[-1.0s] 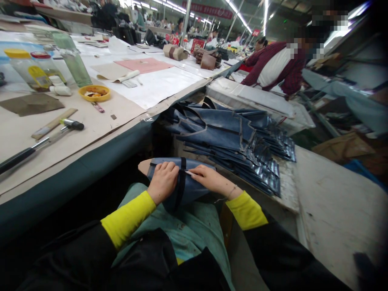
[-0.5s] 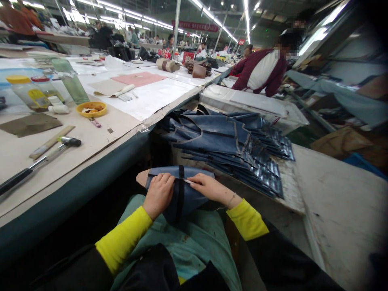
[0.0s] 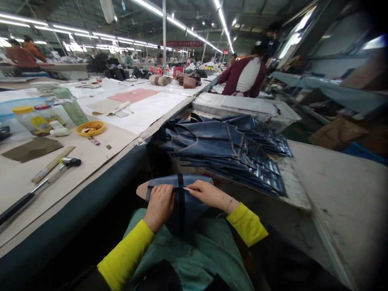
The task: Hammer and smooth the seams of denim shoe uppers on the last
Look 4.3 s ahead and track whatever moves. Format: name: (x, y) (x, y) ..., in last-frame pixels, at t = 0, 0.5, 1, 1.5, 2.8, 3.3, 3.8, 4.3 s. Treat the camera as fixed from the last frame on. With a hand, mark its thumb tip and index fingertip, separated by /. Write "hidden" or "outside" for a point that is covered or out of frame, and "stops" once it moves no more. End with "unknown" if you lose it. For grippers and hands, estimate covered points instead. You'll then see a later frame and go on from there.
small whitish smoothing tool: (187, 189) (185, 189) (183, 191) (183, 190) (189, 188) (207, 186) (182, 189) (168, 189)
left hand: (173, 194)/(174, 192) (177, 197)/(182, 191) (175, 200)/(182, 193) (176, 201)/(183, 193) (179, 199)/(185, 190) (177, 200)/(185, 190) (171, 201)/(176, 191) (163, 199)/(168, 189)
right hand: (190, 191)/(184, 189) (189, 190)/(183, 189) (186, 195)/(182, 192) (187, 194)/(182, 188) (195, 193)/(187, 187) (212, 193)/(205, 185) (189, 192)/(181, 185) (172, 194)/(167, 190)

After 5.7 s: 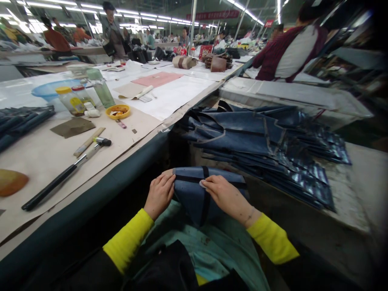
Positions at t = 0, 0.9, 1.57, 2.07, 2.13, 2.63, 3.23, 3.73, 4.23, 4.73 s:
blue denim upper with black seams: (205, 191) (208, 191) (210, 189) (210, 191) (210, 190) (210, 188) stops
black-handled mallet: (80, 161) (116, 159) (178, 178) (177, 190) (176, 186) (176, 191) (179, 177) (192, 195) (190, 179) (209, 190)
small whitish smoothing tool: (202, 184) (216, 196) (218, 198) (219, 200) (219, 199) (219, 197) (220, 196) (222, 199) stops
left hand: (175, 186)/(177, 177) (111, 179)/(110, 185) (168, 201)/(167, 202) (166, 205)/(165, 208) (165, 203)/(164, 205) (166, 207)/(163, 210) (172, 200)/(171, 204) (178, 206)/(176, 207) (181, 201)/(180, 200) (196, 200)/(193, 204)
right hand: (206, 187)/(199, 185) (224, 206)/(216, 192) (226, 208)/(217, 193) (227, 208)/(218, 194) (227, 208)/(219, 193) (228, 208)/(220, 193) (229, 208)/(220, 193) (229, 207)/(220, 192) stops

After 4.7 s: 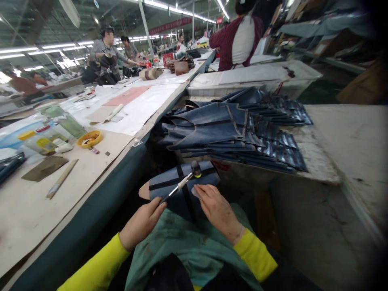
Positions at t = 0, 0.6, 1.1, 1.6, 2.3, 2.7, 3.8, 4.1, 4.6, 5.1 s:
black-handled mallet: (176, 189) (194, 183) (192, 181) (183, 181) (149, 192) (139, 204) (43, 194) stops
small whitish smoothing tool: (195, 192) (196, 191) (194, 189) (195, 191) (195, 190) (195, 189) (183, 184) (186, 185) (184, 184) (214, 174)
left hand: (164, 203)/(165, 208) (183, 193)/(178, 197) (184, 188)/(179, 193) (174, 194)/(169, 201) (144, 213)/(145, 218) (133, 222)/(134, 229) (66, 210)/(62, 203) (175, 190)/(179, 182) (177, 184)/(183, 179) (180, 190)/(185, 181)
right hand: (201, 198)/(192, 186) (203, 197)/(194, 186) (203, 198)/(194, 185) (202, 197)/(194, 185) (203, 198)/(194, 185) (201, 197)/(193, 185) (183, 190)/(186, 184) (184, 192)/(184, 179) (184, 188)/(184, 181) (211, 177)/(209, 169)

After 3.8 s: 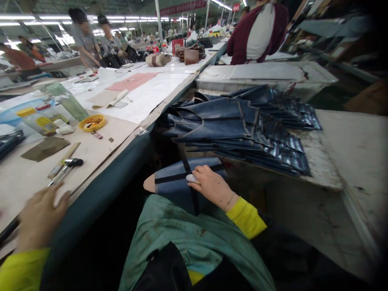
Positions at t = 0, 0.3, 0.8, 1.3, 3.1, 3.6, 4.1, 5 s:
blue denim upper with black seams: (186, 181) (189, 180) (190, 175) (193, 182) (331, 107) hidden hidden hidden
tan wooden last board: (150, 184) (151, 182) (152, 180) (151, 183) (179, 187) (190, 177) (187, 179) (173, 177)
small whitish smoothing tool: (191, 179) (194, 180) (192, 179) (223, 171) hidden hidden hidden (217, 171)
left hand: (74, 193)/(69, 187) (183, 184)/(187, 176) (185, 178)/(191, 174) (188, 184)/(193, 176) (142, 166)/(146, 151) (177, 166)/(179, 165) (172, 171)/(173, 166) (154, 168)/(156, 168)
right hand: (190, 185)/(194, 179) (192, 186)/(193, 174) (191, 182)/(192, 176) (220, 174)/(218, 166) unknown

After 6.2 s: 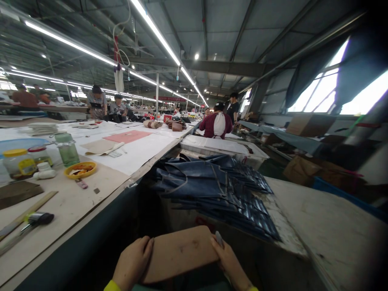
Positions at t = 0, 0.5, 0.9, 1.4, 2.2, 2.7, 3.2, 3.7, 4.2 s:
tan wooden last board: (176, 253) (180, 254) (180, 249) (169, 262) stops
small whitish smoothing tool: (219, 239) (223, 243) (218, 211) (210, 189) (209, 189) (203, 182) (190, 168) (183, 187) (186, 199)
blue denim upper with black seams: (197, 179) (197, 179) (197, 179) (196, 174) (183, 136) (172, 167) (127, 197) (129, 218) (138, 228)
left hand: (152, 240)/(151, 247) (152, 239)/(151, 248) (159, 230)/(159, 235) (200, 194)/(202, 183) (169, 136)/(168, 135) (146, 149)/(142, 147) (65, 237)/(70, 228) (90, 259)/(91, 248) (99, 269)/(102, 247)
right hand: (211, 237)/(205, 235) (214, 244)/(209, 244) (214, 210)/(211, 208) (209, 189)/(205, 186) (204, 188)/(204, 191) (203, 184)/(199, 189) (179, 171)/(184, 177) (173, 190)/(177, 196) (177, 202)/(179, 208)

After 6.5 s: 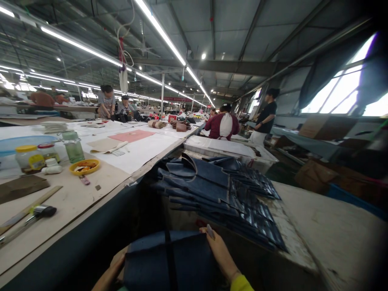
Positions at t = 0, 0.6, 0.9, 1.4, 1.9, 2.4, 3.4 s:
tan wooden last board: (121, 274) (119, 263) stops
small whitish smoothing tool: (210, 232) (224, 265) (225, 277) (225, 279) (226, 280) (224, 271) (232, 274)
right hand: (204, 229)/(201, 231) (215, 261)/(213, 256) (217, 274)/(215, 268) unknown

